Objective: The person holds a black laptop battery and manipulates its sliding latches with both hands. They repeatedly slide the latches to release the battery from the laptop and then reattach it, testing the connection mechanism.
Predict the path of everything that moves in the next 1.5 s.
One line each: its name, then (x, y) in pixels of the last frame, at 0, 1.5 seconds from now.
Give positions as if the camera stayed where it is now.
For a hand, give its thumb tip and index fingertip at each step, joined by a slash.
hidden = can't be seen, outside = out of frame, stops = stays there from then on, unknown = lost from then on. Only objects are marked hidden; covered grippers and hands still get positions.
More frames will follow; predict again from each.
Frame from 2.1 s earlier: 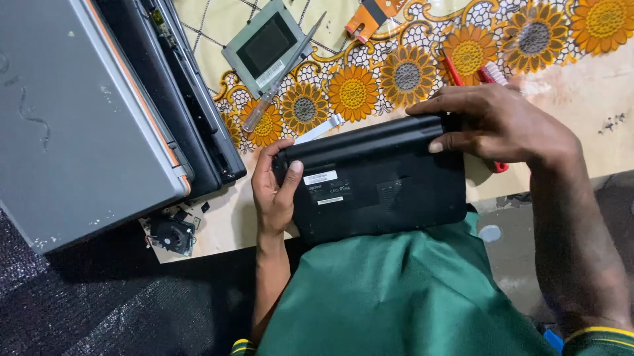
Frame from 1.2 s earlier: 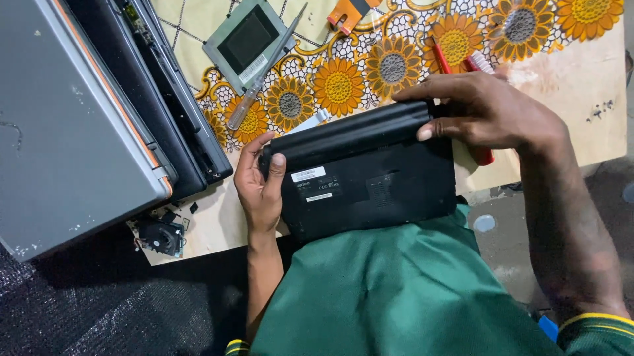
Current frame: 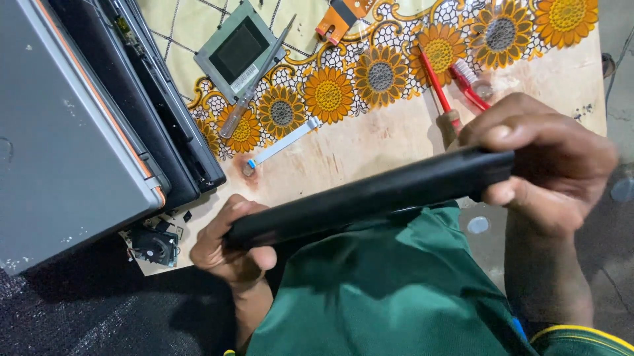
long black laptop battery: (371, 198) (286, 219)
small black laptop base: (362, 216) (270, 249)
left hand: (273, 260)/(248, 204) (238, 237)/(194, 204)

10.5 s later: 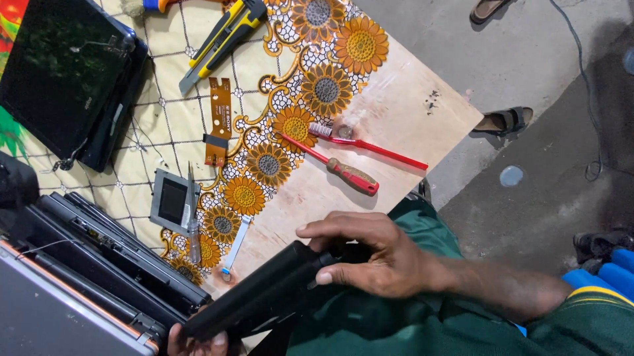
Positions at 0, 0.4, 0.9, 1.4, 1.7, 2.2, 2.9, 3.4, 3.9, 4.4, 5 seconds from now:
long black laptop battery: (254, 293) (256, 277) (256, 266) (250, 270) (249, 262) (249, 263) (253, 266) (253, 255) (253, 255) (260, 256) (264, 245)
small black laptop base: (282, 307) (289, 296) (293, 287) (288, 288) (290, 284) (290, 285) (294, 283) (291, 278) (289, 283) (290, 286) (286, 283)
left hand: (221, 331)/(175, 326) (227, 316)/(191, 302) (227, 306)/(197, 290) (225, 309)/(193, 293) (220, 309)/(194, 287) (221, 306)/(193, 284) (224, 310)/(197, 287) (224, 300)/(198, 275) (221, 301)/(197, 278) (225, 302)/(201, 284) (222, 295)/(205, 278)
right hand: (317, 279)/(302, 230) (317, 275)/(281, 235) (310, 259)/(280, 221) (303, 254)/(275, 223) (304, 247)/(274, 211) (306, 245)/(281, 210) (305, 245)/(276, 223) (300, 227)/(279, 211) (303, 236)/(286, 205) (318, 236)/(303, 209) (324, 216)/(313, 185)

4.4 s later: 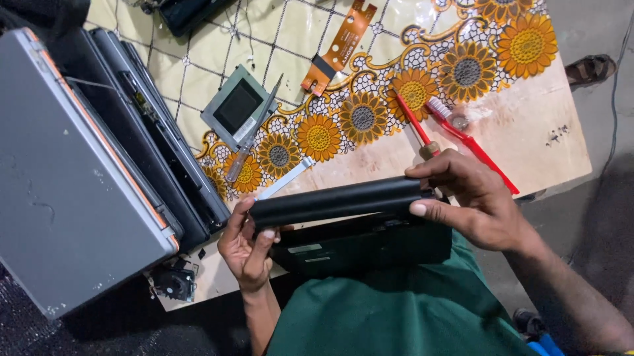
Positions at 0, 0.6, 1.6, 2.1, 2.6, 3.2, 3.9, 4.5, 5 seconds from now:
long black laptop battery: (337, 203) (341, 194) (341, 200) (342, 200) (339, 189) (341, 184) (349, 197) (383, 182) (383, 189)
small black laptop base: (359, 245) (350, 241) (345, 245) (345, 247) (343, 243) (347, 239) (349, 243) (335, 252) (331, 254)
left hand: (270, 232)/(251, 203) (269, 224)/(254, 198) (258, 234)/(252, 193) (262, 229)/(257, 195) (261, 218)/(252, 188) (263, 216)/(256, 185) (268, 242)/(254, 201) (267, 243)/(263, 212) (254, 238)/(264, 219)
right hand: (417, 209)/(413, 176) (426, 192)/(425, 157) (433, 200)/(434, 163) (426, 198)/(429, 162) (425, 182)/(424, 144) (420, 171)/(419, 135) (417, 200)/(417, 156) (438, 200)/(448, 158) (433, 197)/(439, 158)

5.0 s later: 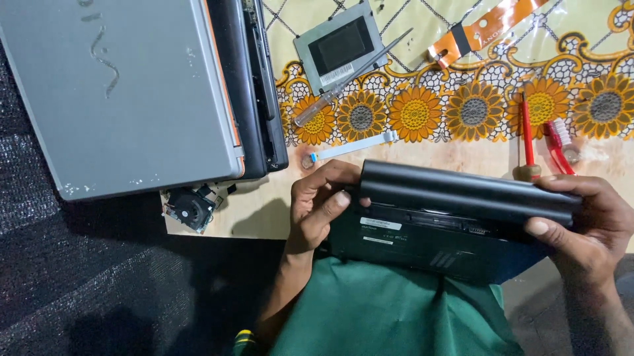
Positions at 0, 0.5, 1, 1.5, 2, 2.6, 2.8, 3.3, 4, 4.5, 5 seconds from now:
long black laptop battery: (468, 195) (467, 198) (457, 197) (461, 198) (481, 245) (480, 253) (476, 253) (475, 253) (467, 266) (462, 279) (458, 280)
small black laptop base: (438, 243) (436, 246) (432, 244) (429, 245) (408, 269) (393, 268) (399, 266) (427, 259) (430, 260) (413, 262) (413, 263)
left hand: (347, 196)/(361, 180) (364, 206)/(362, 162) (359, 208)/(353, 166) (364, 208)/(359, 164) (359, 264)/(350, 224) (353, 270)/(344, 235) (356, 270)/(349, 237) (380, 272)/(372, 235) (356, 286)/(363, 268) (360, 298)/(359, 279) (363, 297)/(353, 280)
right hand: (531, 222)/(552, 185) (535, 225)/(551, 188) (518, 224)/(536, 184) (523, 224)/(546, 192) (560, 266)/(571, 222) (561, 281)/(575, 240) (538, 273)/(537, 227) (390, 285)/(391, 218) (388, 282)/(391, 254) (380, 299)/(395, 269) (373, 296)/(383, 267)

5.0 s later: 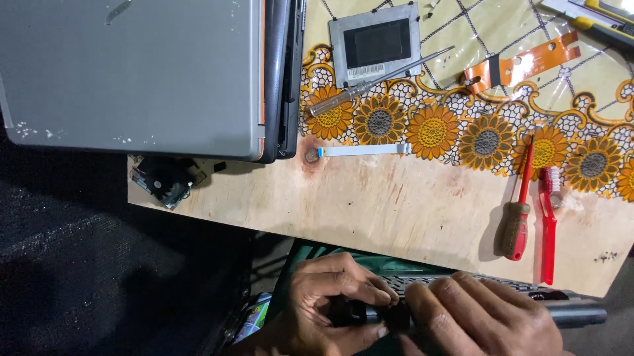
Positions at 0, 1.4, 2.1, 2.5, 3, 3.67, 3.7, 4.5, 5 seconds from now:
long black laptop battery: (497, 317) (498, 321) (493, 310) (496, 299) (554, 352) (485, 338) (484, 338) (489, 343) (496, 345)
small black laptop base: (461, 296) (459, 295) (456, 295) (451, 289) (458, 298) (456, 290) (456, 289) (447, 303) (438, 305)
left hand: (397, 322)/(389, 302) (390, 336)/(387, 312) (385, 316)/(384, 295) (382, 303)/(391, 278) (388, 321)/(386, 292) (391, 329)/(382, 298) (390, 329)/(382, 297) (378, 350)/(381, 310) (380, 348)/(381, 311)
right hand: (400, 319)/(411, 290) (397, 327)/(414, 295) (405, 308)/(409, 273) (405, 304)/(424, 271) (471, 339)/(484, 287) (404, 321)/(422, 300) (405, 319)/(421, 300) (399, 335)/(418, 310) (402, 335)/(418, 307)

